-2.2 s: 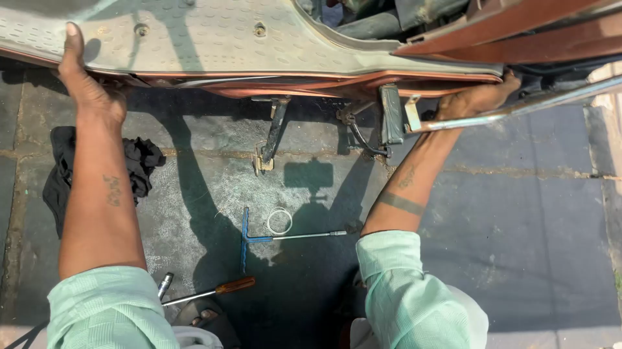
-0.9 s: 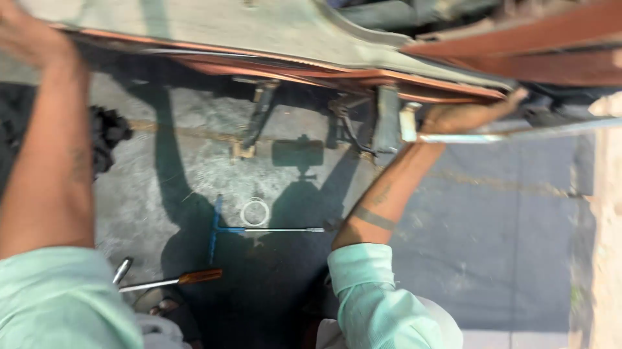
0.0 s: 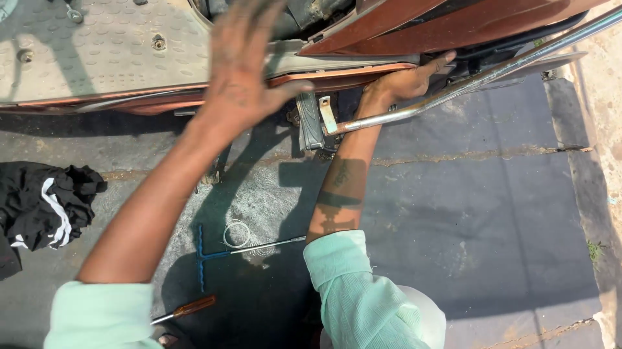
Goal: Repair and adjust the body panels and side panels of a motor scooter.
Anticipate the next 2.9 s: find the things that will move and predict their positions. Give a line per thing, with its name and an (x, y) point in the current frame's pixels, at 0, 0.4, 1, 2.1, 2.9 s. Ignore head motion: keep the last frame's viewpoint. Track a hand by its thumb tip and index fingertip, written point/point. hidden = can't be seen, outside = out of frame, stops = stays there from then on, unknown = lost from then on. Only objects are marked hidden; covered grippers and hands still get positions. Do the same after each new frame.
long copper-brown scooter side trim panel: (194, 99) (195, 102) (190, 106) (181, 100) (190, 102)
left hand: (307, 86)/outside (301, 84)/(285, 51) (306, 95)/(278, 45) (295, 84)/(276, 32) (305, 86)/(278, 39)
right hand: (452, 61)/(446, 57) (394, 81)/(404, 54) (345, 84)/(392, 63) (420, 107)/(431, 99) (331, 14)/outside

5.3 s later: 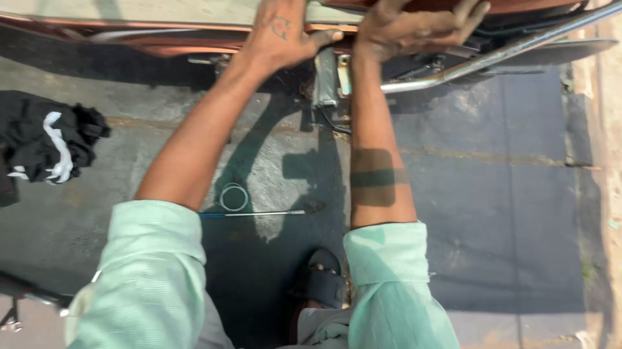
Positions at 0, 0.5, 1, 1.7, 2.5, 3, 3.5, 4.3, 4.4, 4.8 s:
long copper-brown scooter side trim panel: (219, 41) (210, 41) (218, 52) (229, 44) (217, 44) (222, 43) (219, 45) (202, 44) (183, 45) (195, 47)
right hand: outside outside (530, 60)/(528, 56) (427, 41)/(424, 38) (410, 48)/(427, 31) (414, 42)/(454, 34) (412, 44)/(439, 49) (405, 46)/(443, 46) (408, 47)/(442, 45) (410, 49)/(437, 41)

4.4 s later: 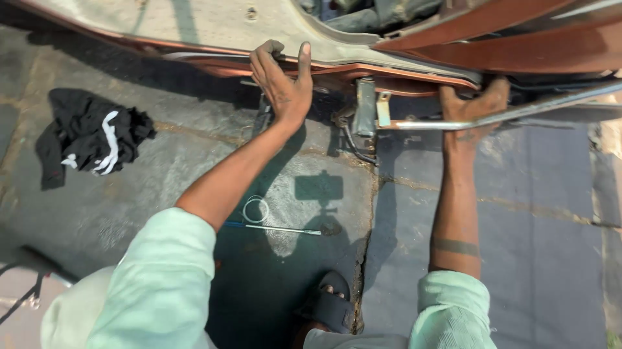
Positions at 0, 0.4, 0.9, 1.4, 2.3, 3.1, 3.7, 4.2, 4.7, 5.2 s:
long copper-brown scooter side trim panel: (255, 68) (261, 71) (279, 83) (279, 74) (279, 60) (280, 52) (277, 46) (276, 51) (280, 48) (290, 40)
left hand: (306, 49)/(276, 45) (145, 32)/(162, 50) (150, 70)/(166, 53) (146, 66)/(171, 53) (247, 65)/(235, 69) (393, 64)/(392, 17) (386, 55)/(383, 9) (391, 58)/(386, 11) (391, 55)/(387, 7) (396, 49)/(391, 3)
right hand: (450, 85)/(484, 85) (452, 86)/(479, 81) (450, 94)/(453, 97) (454, 87)/(458, 81) (450, 65)/(463, 64) (443, 55)/(440, 66) (408, 55)/(393, 63) (405, 56)/(390, 62) (407, 50)/(394, 58) (409, 47)/(395, 56)

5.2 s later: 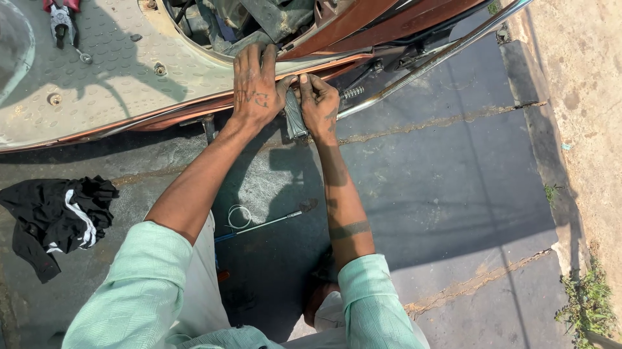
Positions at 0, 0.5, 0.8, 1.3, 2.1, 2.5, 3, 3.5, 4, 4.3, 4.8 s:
long copper-brown scooter side trim panel: (202, 108) (202, 112) (194, 111) (185, 107) (190, 111) (191, 112) (193, 110) (189, 107) (171, 114) (176, 111) (185, 105)
chrome tubular side guard with bracket: (428, 64) (428, 64) (428, 64) (428, 64) (428, 64) (428, 64) (428, 64) (428, 64) (401, 66) (384, 61) (402, 51)
left hand: (292, 79)/(271, 46) (293, 88)/(277, 43) (306, 81)/(274, 37) (313, 73)/(273, 38) (320, 79)/(278, 43) (318, 75)/(280, 42) (321, 76)/(278, 38) (311, 81)/(279, 37) (262, 98)/(237, 54) (270, 87)/(236, 54) (272, 86)/(239, 49)
right hand: (302, 75)/(295, 82) (316, 66)/(324, 63) (326, 58)/(345, 61) (352, 71)/(359, 61) (338, 65)/(342, 52) (336, 62)/(341, 42) (360, 62)/(369, 41) (354, 64)/(362, 46) (313, 109)/(311, 107) (302, 97)/(303, 104) (309, 94)/(307, 97)

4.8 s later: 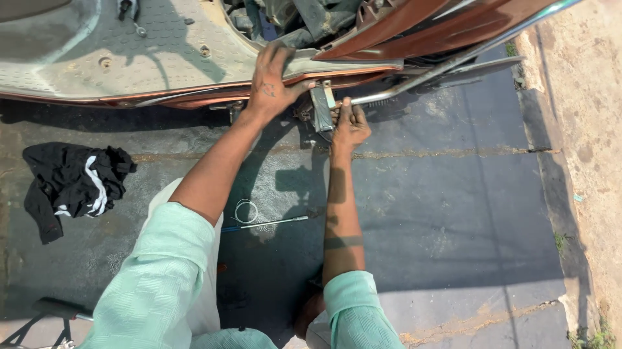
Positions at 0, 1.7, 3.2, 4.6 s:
long copper-brown scooter side trim panel: (229, 94) hidden (222, 81) (222, 81)
chrome tubular side guard with bracket: (442, 70) (381, 86) stops
blue T-handle socket wrench: (258, 224) (258, 224) (327, 221) (333, 184)
small metal bolt: hidden (246, 115) hidden (294, 90)
right hand: (345, 101)/(341, 104) (244, 127)/(248, 120) (325, 252)/(327, 250) (352, 227)/(342, 218)

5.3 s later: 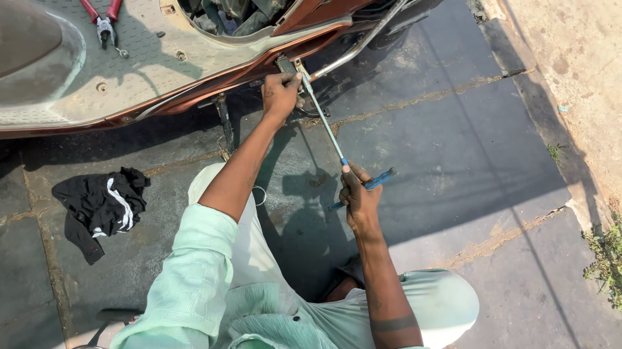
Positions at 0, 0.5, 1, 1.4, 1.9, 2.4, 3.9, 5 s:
chrome tubular side guard with bracket: (374, 32) (383, 35) (389, 35) (390, 32) (390, 30) (390, 35) (370, 41) (366, 40)
blue T-handle socket wrench: (332, 139) (342, 134) (355, 130) (358, 141) (351, 143) (342, 142) (331, 134) (319, 134)
left hand: (300, 73)/(302, 78) (302, 77)/(296, 74) (307, 85)/(287, 73) (303, 88)/(283, 80) (306, 93)/(293, 81) (308, 88)/(289, 74) (302, 86)/(279, 76) (283, 86)/(292, 88)
right hand: (346, 167)/(343, 162) (343, 165)/(342, 159) (341, 164)/(339, 157) (338, 171)/(332, 163) (335, 173)/(333, 163) (329, 169)/(329, 158) (320, 159)/(325, 147) (328, 152)/(323, 155)

